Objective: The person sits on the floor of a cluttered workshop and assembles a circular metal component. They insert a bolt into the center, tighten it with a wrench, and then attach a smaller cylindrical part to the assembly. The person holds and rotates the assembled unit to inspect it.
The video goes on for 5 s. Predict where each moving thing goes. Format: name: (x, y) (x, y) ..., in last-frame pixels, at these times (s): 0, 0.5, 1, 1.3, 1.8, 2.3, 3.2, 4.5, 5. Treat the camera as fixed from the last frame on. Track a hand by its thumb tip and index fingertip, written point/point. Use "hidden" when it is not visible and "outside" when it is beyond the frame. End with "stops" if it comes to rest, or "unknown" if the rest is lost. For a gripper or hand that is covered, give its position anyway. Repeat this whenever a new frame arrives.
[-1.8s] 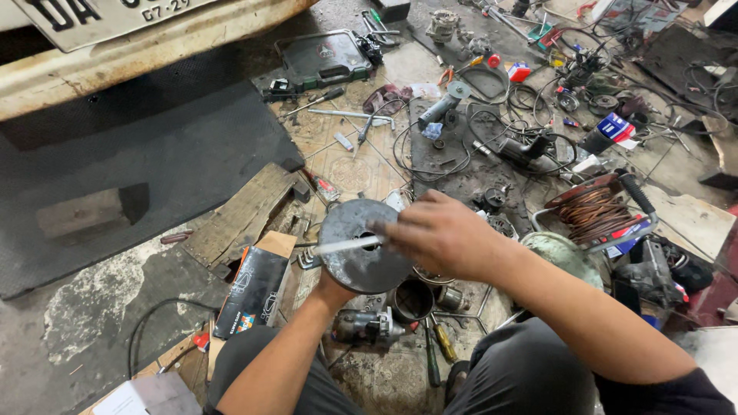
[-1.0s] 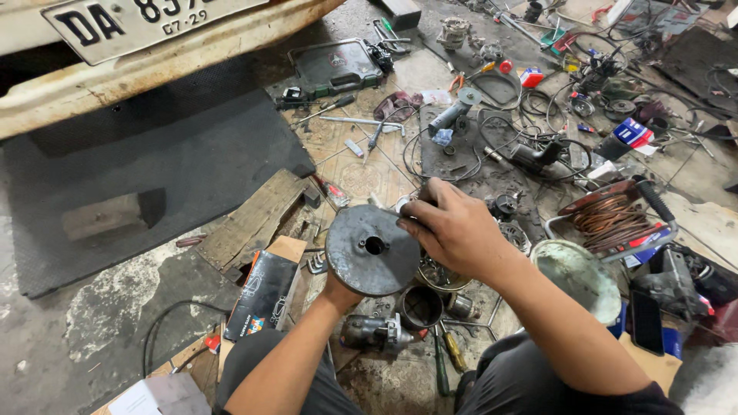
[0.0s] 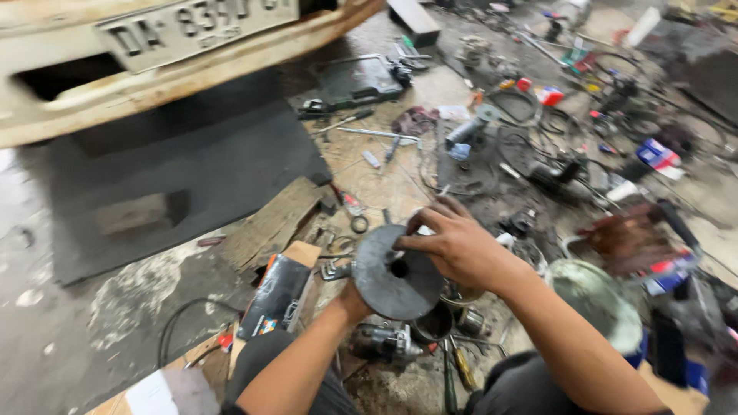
round metal disc with cylindrical solenoid: (398, 272) (411, 283) (373, 240) (393, 257) (395, 265) (347, 249) (389, 256) (404, 270) (415, 267)
T-handle wrench: (422, 225) (419, 238) (401, 249) (370, 292) (424, 240) hidden hidden (419, 225) (434, 211)
left hand: (403, 284)/(403, 253) (412, 292)/(415, 249) (387, 250)/(371, 226) (394, 263)/(390, 245) (408, 279)/(401, 254) (367, 260)/(356, 236) (398, 275)/(395, 247) (412, 284)/(414, 266) (425, 285)/(422, 250)
right hand: (431, 256)/(398, 244) (442, 258)/(404, 244) (417, 282)/(403, 255) (391, 318)/(373, 287) (419, 249)/(425, 235) (461, 223)/(463, 218) (446, 265)/(447, 261) (407, 243)/(409, 236) (441, 215)/(423, 200)

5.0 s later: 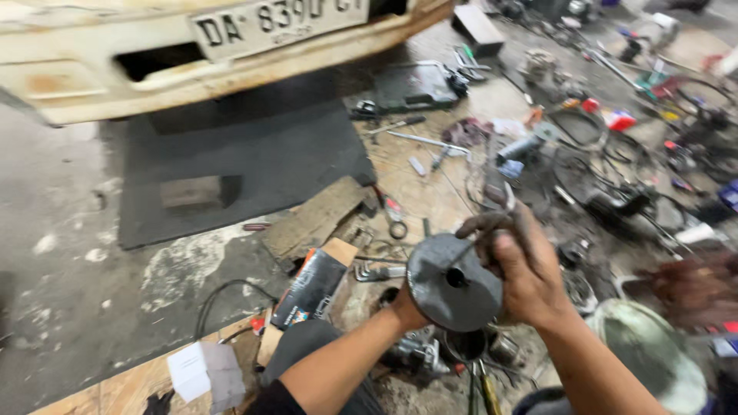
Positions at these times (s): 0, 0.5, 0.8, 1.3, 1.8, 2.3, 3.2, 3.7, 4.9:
round metal disc with cylindrical solenoid: (454, 281) (448, 278) (443, 278) (434, 287) (437, 277) (443, 305) (447, 315) (438, 310) (425, 275)
T-handle wrench: (490, 228) (483, 231) (483, 230) (471, 249) (473, 241) (508, 256) (484, 224) (467, 235) (477, 205)
left hand: (462, 302)/(464, 265) (453, 276)/(465, 250) (451, 291)/(455, 267) (446, 299)/(449, 278) (457, 293)/(452, 254) (443, 328)/(449, 296) (450, 328)/(464, 285) (440, 320)/(450, 281) (436, 290)/(435, 254)
right hand: (499, 233)/(478, 215) (507, 212)/(504, 191) (518, 222)/(509, 215) (496, 271)/(460, 250) (487, 241)/(469, 229) (517, 268)/(491, 257) (459, 302)/(446, 290) (449, 294)/(454, 261) (430, 269)/(435, 251)

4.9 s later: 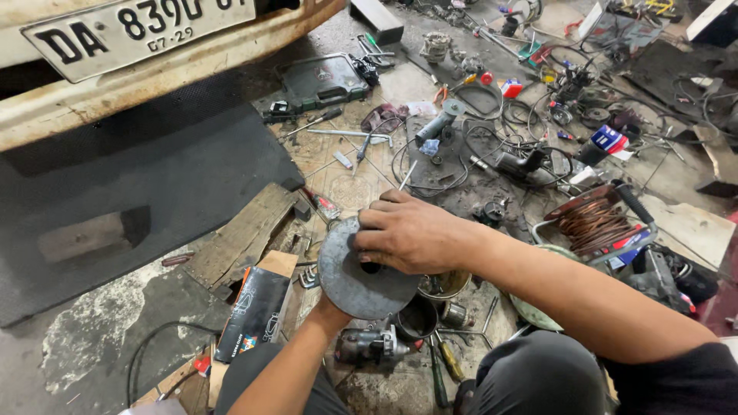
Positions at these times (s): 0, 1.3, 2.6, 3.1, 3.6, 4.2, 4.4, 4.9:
round metal disc with cylindrical solenoid: (369, 267) (367, 267) (376, 268) (346, 247) (359, 252) (357, 251) (355, 250) (365, 254)
T-handle wrench: (399, 191) (424, 205) (442, 204) (439, 221) (434, 254) (432, 256) (432, 256) hidden
left hand: (382, 280)/(374, 244) (374, 277)/(373, 252) (393, 286)/(385, 247) (370, 253)/(352, 222) (376, 259)/(363, 232) (373, 257)/(363, 232) (371, 255)/(362, 231) (381, 260)/(375, 238)
right hand: (368, 263)/(369, 244) (395, 273)/(402, 248) (410, 249)/(433, 242) (427, 227)/(435, 225) (440, 252)/(436, 247) (438, 250)/(437, 246) (437, 249)/(435, 244) (396, 226)/(383, 240)

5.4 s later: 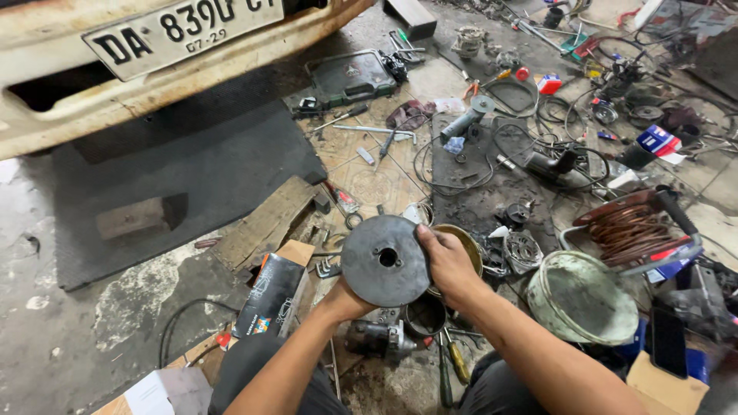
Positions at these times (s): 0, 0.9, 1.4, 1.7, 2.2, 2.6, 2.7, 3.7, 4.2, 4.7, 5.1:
round metal disc with cylindrical solenoid: (386, 259) (411, 272) (415, 276) (414, 278) (412, 277) (410, 275) (410, 275) (416, 269) stops
left hand: (395, 293)/(393, 264) (407, 296)/(410, 276) (412, 300)/(416, 280) (411, 301)/(414, 280) (408, 300)/(406, 278) (404, 296)/(406, 280) (405, 296)/(406, 280) (417, 297)/(412, 274) stops
right hand: (422, 227)/(406, 240) (441, 252)/(427, 251) (445, 255)/(431, 254) (444, 257)/(433, 254) (448, 254)/(430, 256) (448, 252)/(427, 254) (448, 252)/(427, 254) (459, 244)/(437, 243) stops

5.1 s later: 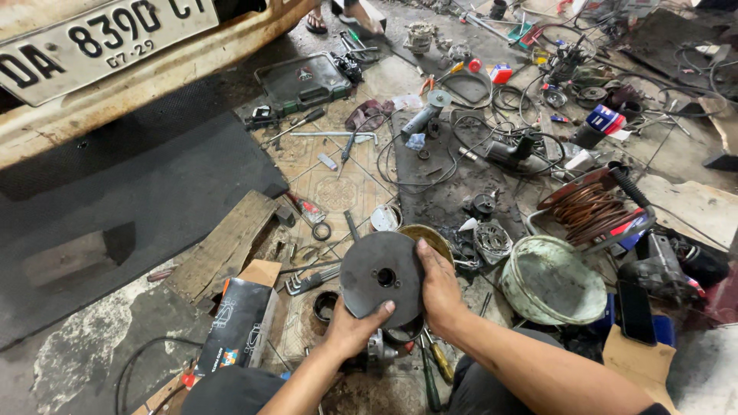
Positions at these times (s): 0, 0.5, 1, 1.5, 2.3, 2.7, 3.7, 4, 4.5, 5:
round metal disc with cylindrical solenoid: (384, 278) (382, 277) (381, 278) (379, 290) (389, 374) (406, 327) (328, 330) (368, 324) (384, 314) (368, 324)
left hand: (390, 306)/(383, 285) (389, 305)/(381, 284) (388, 304)/(380, 285) (385, 316)/(375, 293) (386, 394)/(364, 354) (364, 334)/(383, 324) (275, 334)/(317, 280) (317, 307)/(337, 283) (358, 284)/(357, 285) (343, 296)/(338, 290)
right hand: (424, 243)/(403, 248) (420, 245)/(401, 250) (416, 246)/(399, 250) (409, 257)/(398, 260) (422, 375)/(412, 345) (457, 353)/(445, 307) (359, 376)/(358, 284) (366, 371)/(376, 301) (387, 360)/(395, 299) (385, 371)/(378, 309)

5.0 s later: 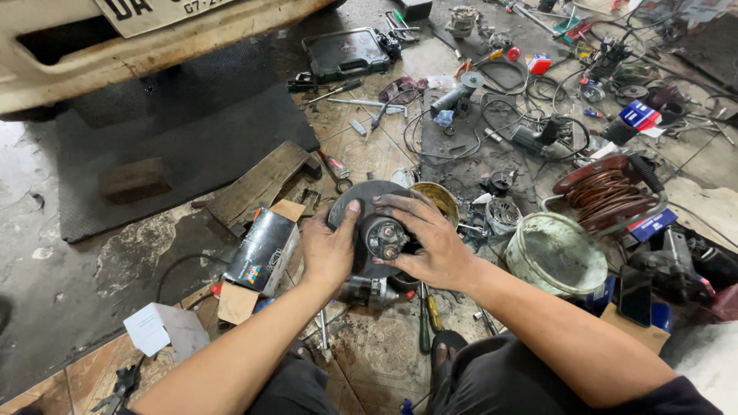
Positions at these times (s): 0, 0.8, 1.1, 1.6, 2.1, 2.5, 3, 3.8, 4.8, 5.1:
round metal disc with cylindrical solenoid: (374, 228) (373, 226) (375, 217) (377, 217) (377, 221) (380, 223) (382, 224) stops
left hand: (356, 204)/(352, 207) (350, 194)/(344, 198) (343, 191)/(344, 197) (335, 196)/(347, 202) (336, 197)/(348, 202) (338, 196)/(350, 210) (339, 196)/(350, 211) (342, 196)/(353, 199) (348, 196)/(357, 200) (348, 197)/(350, 197)
right hand: (382, 263)/(383, 208) (392, 261)/(385, 212) (400, 254)/(389, 204) (384, 257)/(395, 200) (386, 266)/(402, 205) (393, 264)/(402, 206) (398, 261)/(404, 207) (392, 266)/(403, 209) stops

